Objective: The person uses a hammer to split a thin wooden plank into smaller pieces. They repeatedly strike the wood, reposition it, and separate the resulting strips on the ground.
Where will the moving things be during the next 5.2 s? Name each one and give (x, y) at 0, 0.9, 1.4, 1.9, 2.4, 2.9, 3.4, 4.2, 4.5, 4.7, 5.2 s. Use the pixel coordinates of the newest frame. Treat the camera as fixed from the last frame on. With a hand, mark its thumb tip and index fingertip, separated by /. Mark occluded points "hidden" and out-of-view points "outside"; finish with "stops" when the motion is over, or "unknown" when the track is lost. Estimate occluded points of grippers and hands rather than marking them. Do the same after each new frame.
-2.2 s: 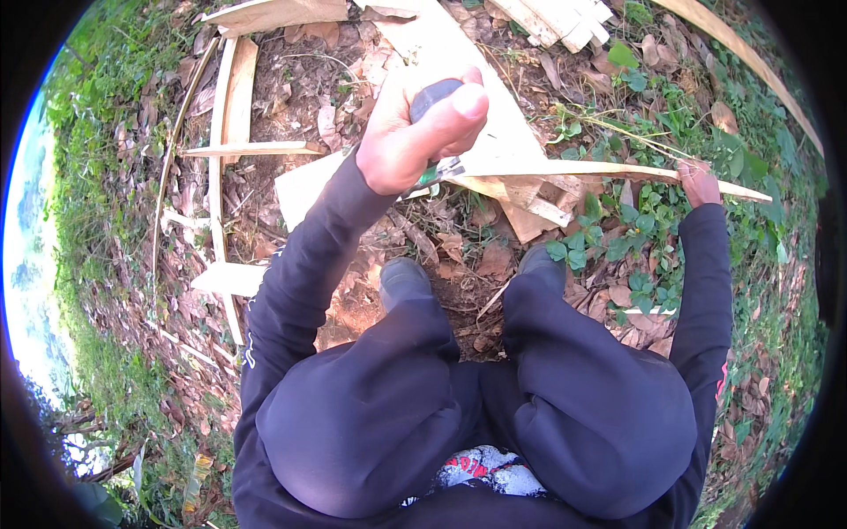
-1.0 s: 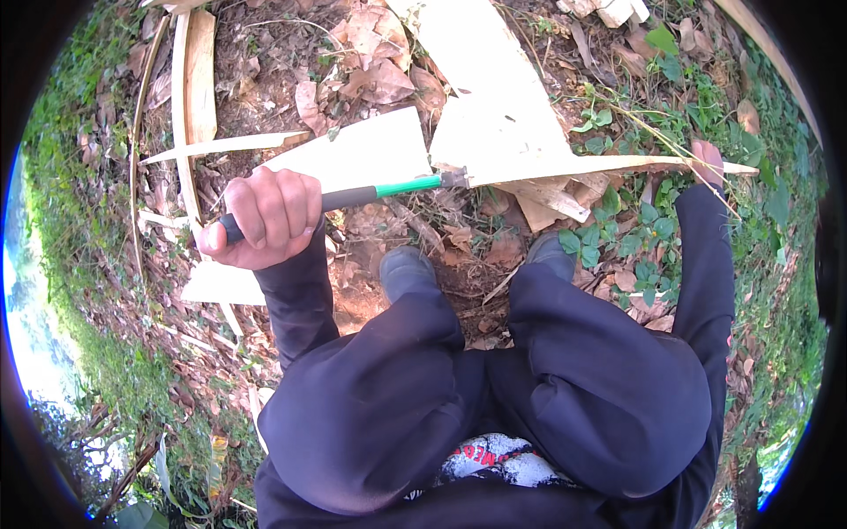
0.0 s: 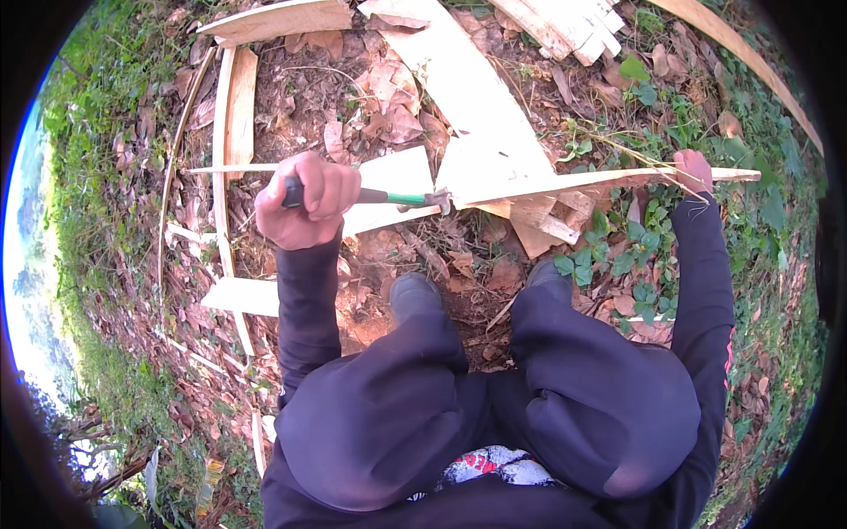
claw hammer with green and black handle: (377, 197) (414, 209) (311, 265) (376, 158) (373, 120) (410, 153) (415, 180) (403, 162) (368, 121) (364, 114) (438, 169)
long narrow wooden strip: (596, 180) (580, 176) (575, 245) (545, 249) (544, 251) (536, 249) hidden hidden hidden hidden hidden
left hand: (271, 183)/(306, 207) (435, 201)/(426, 198) (191, 231)/(225, 227) (233, 76)/(256, 94) (250, 41)/(270, 54) (308, 59)/(317, 81) (366, 107)/(357, 128) (294, 69)/(294, 92) (262, 36)/(272, 51) (259, 22)/(271, 36) (292, 74)/(320, 100)
right hand: (677, 153)/(680, 159) (659, 159)/(661, 151) (638, 285)/(636, 306) (595, 324)/(610, 328) (599, 322)/(615, 326) (594, 319)/(596, 329) unknown

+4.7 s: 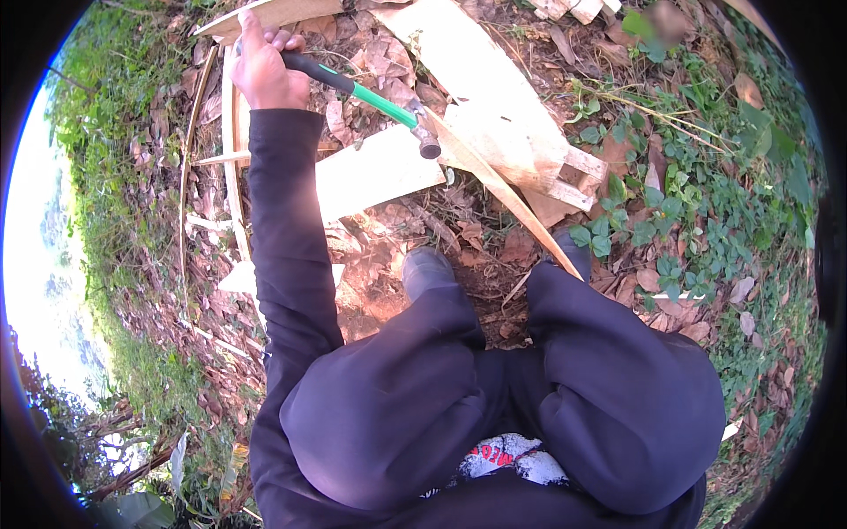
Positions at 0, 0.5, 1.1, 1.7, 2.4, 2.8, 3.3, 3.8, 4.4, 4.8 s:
claw hammer with green and black handle: (355, 89) (379, 113) (410, 135) (413, 138) (446, 231) (458, 286) (479, 287) (505, 256) (440, 188) (392, 245)
long narrow wooden strip: hidden hidden (533, 236) (539, 237) (529, 274) (533, 285) (566, 289) (608, 295) (632, 278) (568, 272)
left hand: (242, 17)/(256, 27) (224, 52)/(257, 68) (345, 49)/(345, 113) (280, 61)/(330, 121) (460, 412)/(411, 387) (464, 479)/(429, 459) (495, 472)/(447, 458) (484, 390)/(420, 376) (354, 188)/(366, 165) (376, 303)/(371, 282)

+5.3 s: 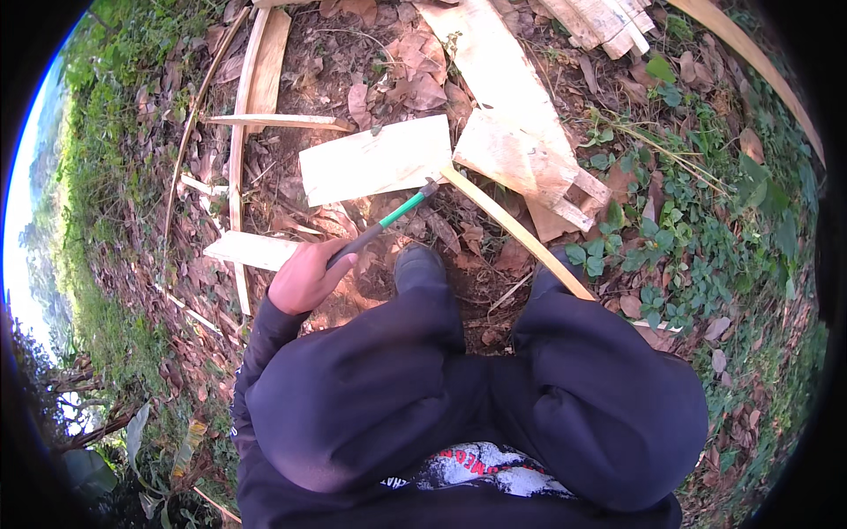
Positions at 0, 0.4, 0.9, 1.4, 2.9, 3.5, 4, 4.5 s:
claw hammer with green and black handle: (380, 226) (379, 230) (386, 243) (385, 245) (338, 206) (356, 213) (356, 219) (341, 252)
long narrow wooden strip: (551, 262) (541, 256) (517, 252) (517, 267) (563, 225) (576, 238) (559, 248) (545, 269)
left hand: (358, 259)/(350, 249) (361, 257)/(349, 254) (378, 270)/(363, 273) (376, 272)/(363, 270) (327, 241)/(333, 227) (341, 247)/(336, 265) (343, 252)/(339, 260) (362, 236)/(348, 230)
right hand: (450, 402)/(453, 376) (453, 400)/(456, 372) (451, 398)/(454, 369) (504, 372)/(507, 347) (612, 288)/(626, 295) (620, 276)/(632, 282) (599, 293)/(614, 293) (625, 291)/(642, 272)

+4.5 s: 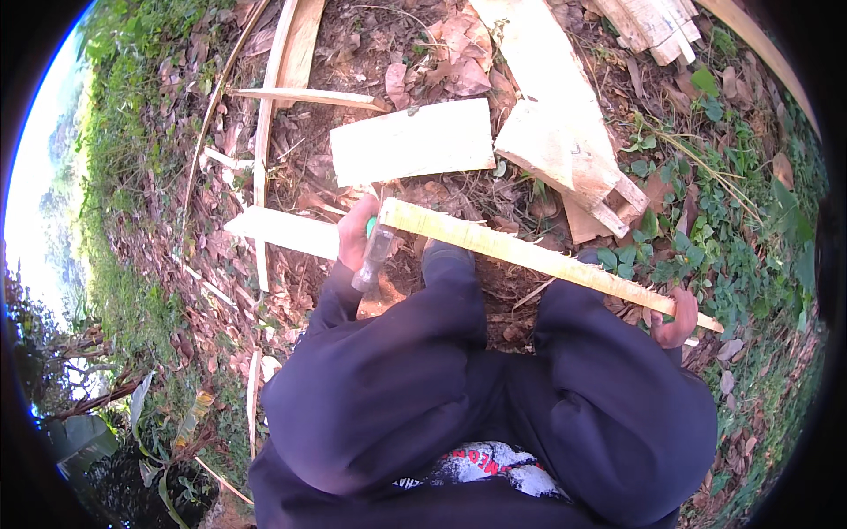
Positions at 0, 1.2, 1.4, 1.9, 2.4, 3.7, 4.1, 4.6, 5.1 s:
claw hammer with green and black handle: (373, 235) (378, 132) hidden hidden hidden (444, 179) (486, 182) (439, 174) (426, 163)
long narrow wooden strip: (576, 271) (624, 189) (611, 180) (604, 187) (599, 186) (596, 226) (592, 228) (589, 229) (623, 234)
left hand: (396, 220)/(383, 213) (424, 147)/(409, 128) (447, 103)/(432, 80) (464, 112)/(402, 106) (440, 107)/(397, 85) (449, 188)/(462, 185) (481, 185)/(492, 185) (456, 176)/(460, 175) (417, 175)/(437, 178)
right hand: (651, 305)/(670, 287) (658, 291)/(645, 310) (655, 297)/(644, 312) (647, 310)/(650, 315) (648, 300)/(643, 300) (635, 323)/(638, 326) (622, 340)/(624, 341) (622, 330)/(624, 329) (637, 298)/(638, 304)

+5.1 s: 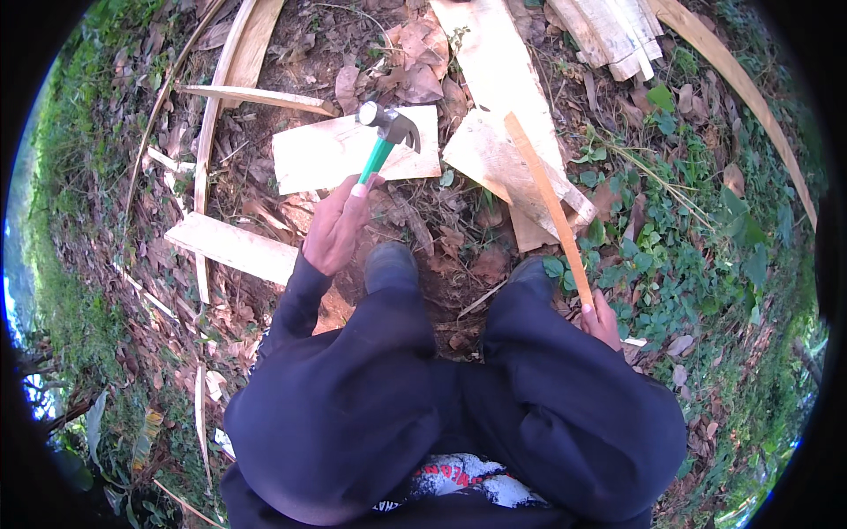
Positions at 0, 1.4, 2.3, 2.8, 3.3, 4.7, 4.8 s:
claw hammer with green and black handle: (371, 172) (401, 146) (384, 161) (380, 170) (372, 263) (424, 301) (429, 297)
long narrow wooden strip: (568, 241) (556, 240) (537, 262) (527, 264) (583, 234) (594, 175) (583, 186)
left hand: (360, 185)/(380, 187) (397, 157)/(394, 165) (375, 157)/(357, 191) (376, 179)/(358, 207) (348, 290)/(400, 305) (401, 286)/(366, 337) (402, 285)/(367, 336)
right hand: (584, 302)/(585, 307) (590, 296)/(592, 314) (557, 296)/(568, 313) (548, 317)/(555, 326) (612, 317)/(616, 323) (609, 174)/(594, 229) (607, 183)/(597, 246)

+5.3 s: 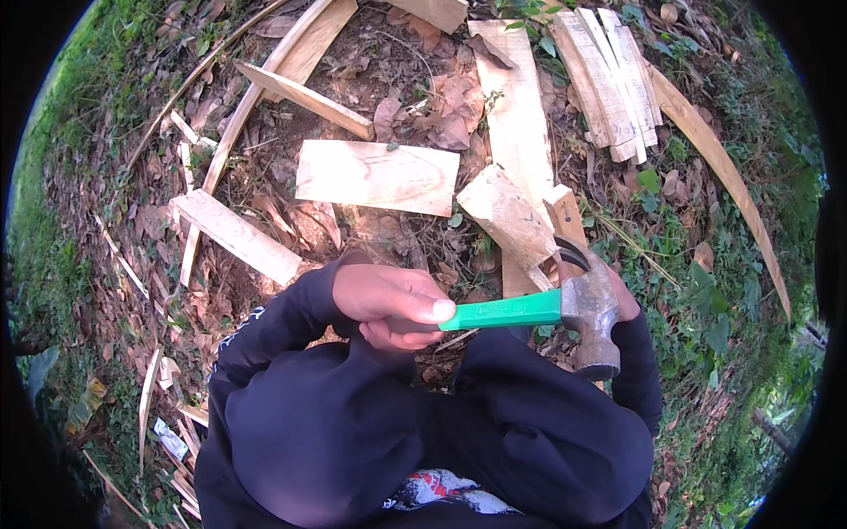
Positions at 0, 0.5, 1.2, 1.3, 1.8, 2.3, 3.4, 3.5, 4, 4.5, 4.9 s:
claw hammer with green and black handle: (487, 315) (463, 275) (432, 283) (429, 281) (416, 309) (452, 277) (459, 301) (477, 283) (524, 259) (526, 242) (507, 230)
long narrow wooden strip: (574, 245) (583, 272) (563, 299) (560, 296) (574, 322) (570, 279) (573, 298) (591, 313) (580, 276) (564, 257) (570, 241)
left hand: (455, 303)/(406, 339) (439, 272)/(402, 317) (409, 283)/(374, 321) (409, 276)/(377, 317) (391, 306)/(373, 341) (431, 272)/(399, 315) (413, 304)/(414, 341) (429, 292)/(428, 328) (491, 283)/(482, 313) (497, 260)/(487, 292) (474, 271)/(468, 261)
right hand: (581, 259)/(563, 274) (586, 258)/(562, 279) (561, 271)/(546, 311) (557, 258)/(544, 302) (559, 289)/(554, 329) (568, 263)/(560, 307) (572, 300)/(558, 315) (585, 289)/(571, 306) (586, 254)/(577, 283) (574, 234)/(568, 257) (558, 245)/(574, 232)

